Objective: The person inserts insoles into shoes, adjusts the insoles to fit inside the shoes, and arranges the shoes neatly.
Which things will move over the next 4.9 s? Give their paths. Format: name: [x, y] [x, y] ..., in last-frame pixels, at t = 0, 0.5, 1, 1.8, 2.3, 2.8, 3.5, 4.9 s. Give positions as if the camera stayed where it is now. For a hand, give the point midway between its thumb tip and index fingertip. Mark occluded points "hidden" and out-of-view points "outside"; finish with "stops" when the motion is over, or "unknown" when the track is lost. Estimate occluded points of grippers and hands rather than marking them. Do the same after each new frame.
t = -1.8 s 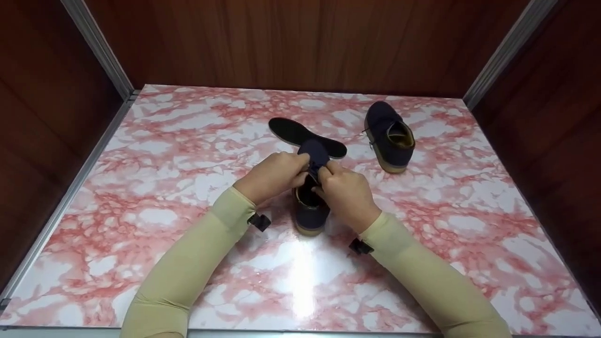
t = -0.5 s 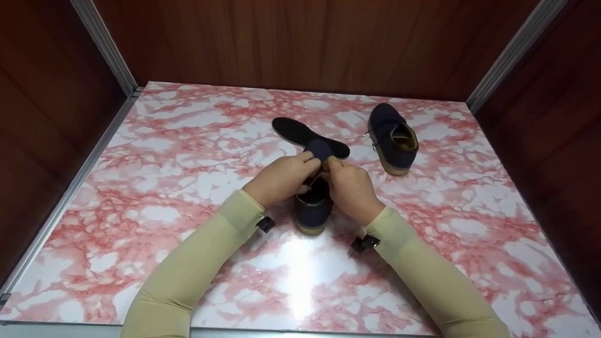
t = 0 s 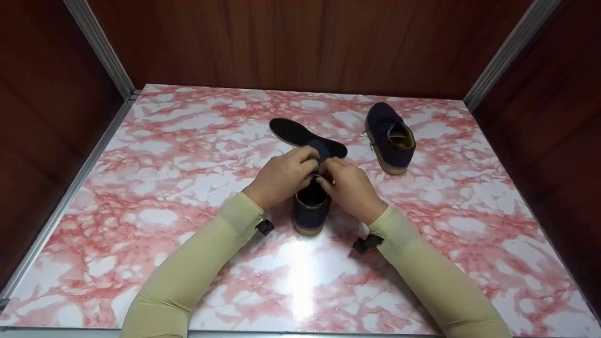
left hand: [319, 168] [319, 168] [313, 167] [314, 175] [311, 175] [312, 177] [317, 165] [314, 187]

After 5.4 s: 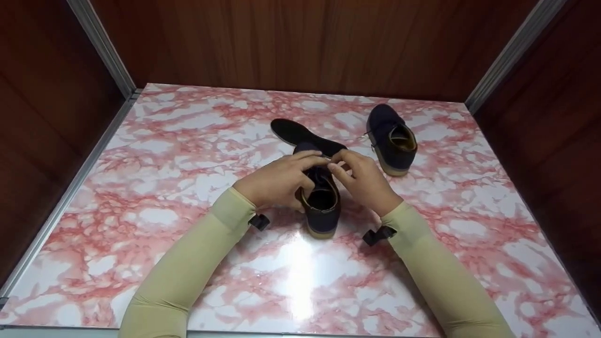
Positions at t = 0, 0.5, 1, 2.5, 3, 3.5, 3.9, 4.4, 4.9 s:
navy shoe with tan sole: [317, 190] [312, 184] [305, 184] [258, 135] [239, 130] [225, 127] stops
left hand: [308, 203] [304, 198] [313, 199] [277, 147] [259, 137] [245, 134] [249, 131] [272, 171] [271, 179]
right hand: [334, 162] [346, 156] [327, 175] [371, 147] [389, 144] [398, 143] [396, 147] stops

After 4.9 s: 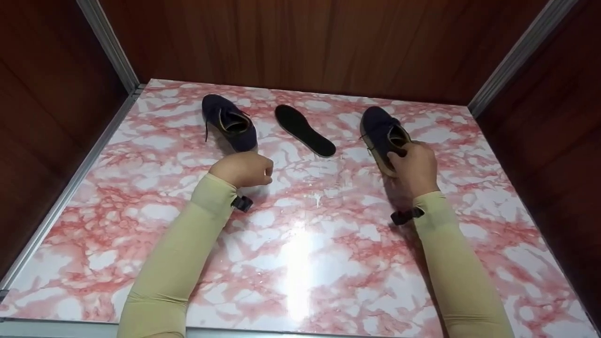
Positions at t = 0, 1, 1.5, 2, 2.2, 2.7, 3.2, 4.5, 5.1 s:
navy shoe with tan sole: [387, 140] [376, 146] [375, 147] [365, 149] [360, 151] [345, 153] [335, 160] [313, 176] [299, 186]
left hand: [274, 177] [274, 179] [274, 178] [274, 178] [275, 178] [274, 178] [275, 176] [285, 154] [316, 173]
right hand: [398, 152] [397, 148] [396, 151] [388, 152] [385, 152] [373, 154] [364, 160] [343, 175] [329, 185]

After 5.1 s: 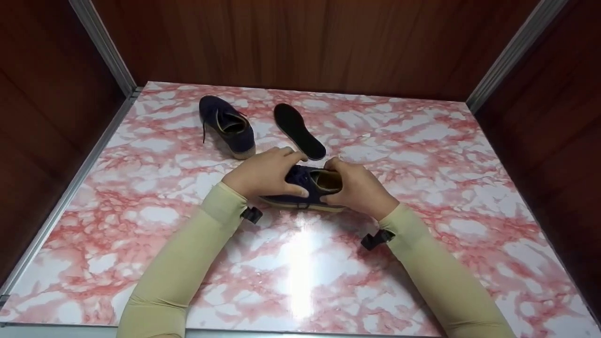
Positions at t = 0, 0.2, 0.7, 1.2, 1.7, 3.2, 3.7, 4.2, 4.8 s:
black insole: [299, 131] [299, 131] [299, 131] [299, 131] [299, 131] [296, 129] [297, 140] [299, 142] [315, 154]
left hand: [313, 172] [317, 176] [315, 184] [313, 188] stops
right hand: [327, 184] [323, 186] [323, 188] [320, 188] [320, 188] [314, 146] [326, 156] [331, 160] [345, 166]

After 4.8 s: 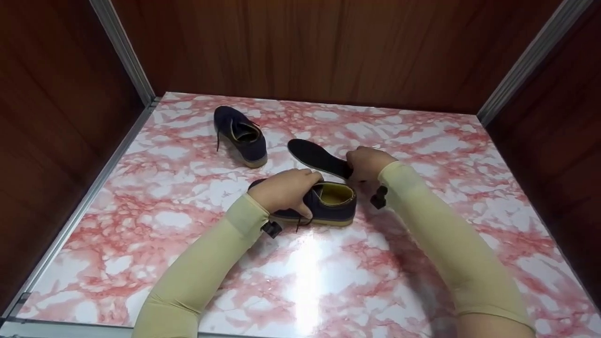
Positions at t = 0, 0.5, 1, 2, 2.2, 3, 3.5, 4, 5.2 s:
black insole: [328, 162] [330, 165] [338, 172] [354, 182] [356, 182] [358, 180] [366, 175] [370, 172] [380, 179]
left hand: [321, 199] [321, 198] [322, 197] [322, 197] [322, 197] [323, 197] [329, 195] [331, 192] [321, 206]
right hand: [355, 176] [348, 174] [343, 173] [358, 185] [360, 182] [356, 185] [366, 171] [369, 168] [370, 179]

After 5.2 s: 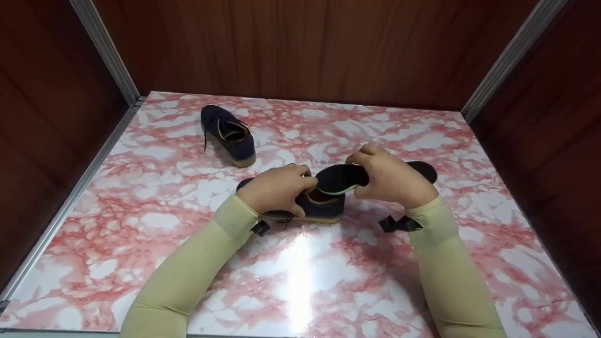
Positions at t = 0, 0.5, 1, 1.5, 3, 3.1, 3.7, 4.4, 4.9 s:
black insole: [367, 176] [369, 179] [364, 181] [360, 181] [351, 186] [349, 187] [347, 188] stops
right hand: [358, 175] [353, 181] [347, 183] [343, 184] [328, 186] [327, 186] [335, 190] stops

